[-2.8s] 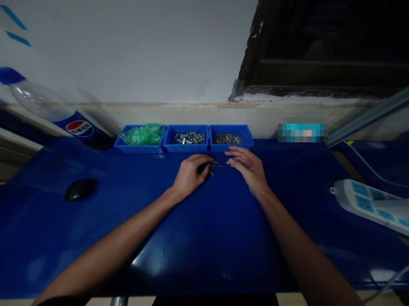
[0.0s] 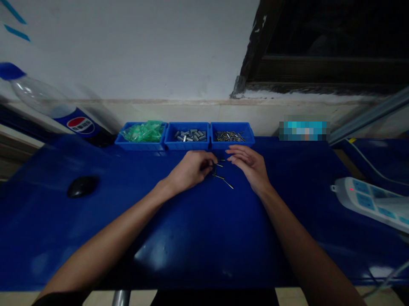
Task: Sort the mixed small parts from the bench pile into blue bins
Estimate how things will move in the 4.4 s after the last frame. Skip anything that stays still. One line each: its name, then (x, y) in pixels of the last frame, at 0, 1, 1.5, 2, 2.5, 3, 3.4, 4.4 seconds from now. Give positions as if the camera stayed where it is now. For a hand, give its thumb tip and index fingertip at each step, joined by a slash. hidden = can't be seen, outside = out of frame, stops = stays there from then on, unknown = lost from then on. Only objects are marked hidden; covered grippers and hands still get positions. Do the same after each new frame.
thin metal screw: (229, 184) (229, 184) (229, 184) (229, 184) (229, 184) (229, 184) (229, 187) (219, 160)
thin metal screw: (219, 177) (219, 177) (219, 170) (218, 163) (217, 157) (222, 159) (241, 155) hidden
left hand: (210, 169)/(218, 166) (213, 176)/(214, 179) (215, 175)/(214, 174) (212, 168)/(215, 171) (213, 160)/(218, 158) (216, 164)/(215, 160) (227, 185)/(233, 185) (213, 166)/(216, 166)
right hand: (229, 158)/(229, 148) (232, 156)/(232, 137) (233, 156)/(232, 143) (233, 157)/(231, 146) (231, 157)/(229, 149) (226, 160)/(225, 155) (233, 154)/(232, 141) (224, 163)/(222, 155)

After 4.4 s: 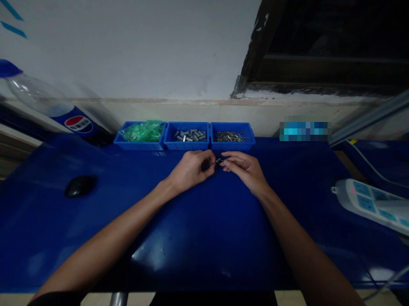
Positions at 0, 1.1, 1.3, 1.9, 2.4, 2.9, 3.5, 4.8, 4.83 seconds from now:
thin metal screw: hidden (220, 160) (220, 160) (218, 162) (222, 147) hidden hidden hidden hidden
right hand: (224, 163)/(221, 155) (228, 157)/(229, 141) (229, 156)/(229, 144) (222, 166)/(220, 162) (227, 156)/(227, 148) (233, 155)/(232, 145) (232, 155)/(230, 146) (231, 157)/(232, 141) (231, 158)/(232, 140)

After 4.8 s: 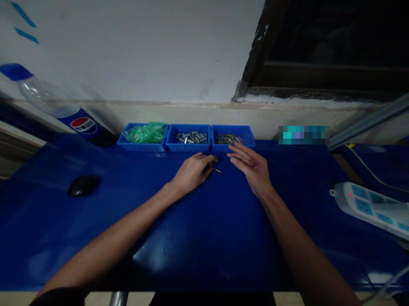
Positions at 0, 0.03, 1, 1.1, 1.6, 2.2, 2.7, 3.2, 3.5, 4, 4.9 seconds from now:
thin metal screw: (217, 170) (217, 170) (217, 160) (218, 156) (219, 163) hidden hidden hidden hidden hidden hidden
left hand: (210, 168)/(217, 162) (210, 167)/(217, 163) (210, 162)/(217, 158) (213, 161)/(217, 156) (211, 162)/(219, 155) (208, 163)/(211, 161) (207, 164)/(205, 166) (203, 169)/(201, 171) (203, 170)/(201, 172) (203, 171)/(201, 172) (198, 168)/(201, 166)
right hand: (231, 159)/(232, 144) (231, 160)/(232, 143) (230, 160)/(229, 151) (229, 160)/(229, 151) (224, 166)/(222, 158) (225, 159)/(226, 141) (222, 163)/(219, 160) (215, 165)/(215, 168) (216, 166)/(215, 169) (217, 168)/(215, 170) (217, 169)/(214, 171)

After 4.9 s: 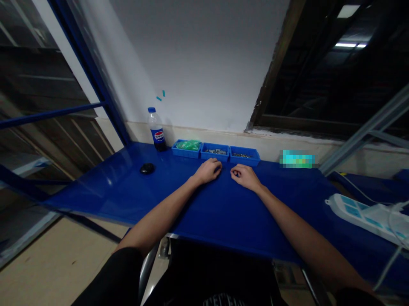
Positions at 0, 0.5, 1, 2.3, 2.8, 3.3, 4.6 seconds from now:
bunch of silver metal sleeves: (216, 151) (219, 153) (218, 156) (222, 165) (224, 169) (223, 173) (223, 173)
left hand: (220, 170)/(221, 170) (205, 159)/(211, 155) (207, 163)/(211, 165) (221, 168)/(217, 168) (224, 170)/(217, 169) (223, 167)/(220, 160) (215, 160)/(216, 154)
right hand: (233, 174)/(231, 175) (234, 173)/(232, 174) (225, 161)/(230, 160) (227, 165)/(231, 165) (228, 166)/(228, 164) (227, 166)/(227, 165) (238, 161)/(242, 159)

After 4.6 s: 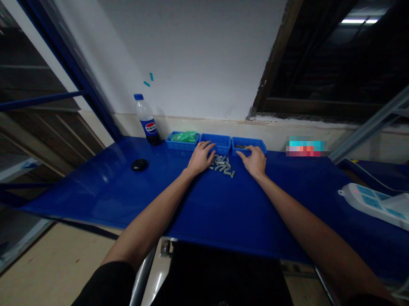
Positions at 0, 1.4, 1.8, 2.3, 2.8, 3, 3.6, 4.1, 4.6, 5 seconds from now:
blue plastic bin: (249, 147) (204, 141) (207, 147) (209, 148) (218, 147) (222, 145) (236, 139) (249, 144) stops
bunch of dark screws: (243, 146) hidden hidden hidden (224, 166) stops
left hand: (215, 152)/(215, 145) (199, 131)/(196, 121) (211, 137)/(204, 124) (216, 140)/(207, 126) (230, 146)/(218, 123) (234, 147)/(223, 123) (223, 126)/(221, 116) (223, 156)/(221, 147) (221, 155)/(221, 147) (192, 151)/(191, 156)
right hand: (239, 151)/(244, 150) (223, 162)/(230, 158) (222, 161)/(228, 157) (226, 161)/(227, 156) (230, 154)/(228, 152) (233, 156)/(229, 152) (238, 144)/(238, 146) (248, 151)/(246, 146) (247, 153)/(243, 144) (201, 148)/(197, 143)

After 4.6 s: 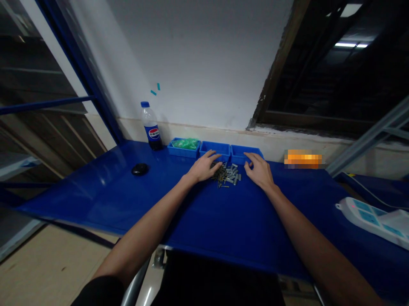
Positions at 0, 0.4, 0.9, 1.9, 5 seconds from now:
blue plastic bin: (184, 149) (184, 149) (178, 143) (211, 147) (184, 148)
bunch of green plastic anchors: (185, 144) (185, 144) (179, 137) (222, 144) (214, 168)
left hand: (221, 164)/(221, 156) (193, 158)/(192, 163) (193, 160)/(192, 163) (221, 153)/(208, 132) (192, 154)/(194, 146)
right hand: (246, 163)/(243, 154) (202, 155)/(198, 151) (188, 149)/(188, 148) (226, 148)/(215, 145) (229, 144)/(229, 144)

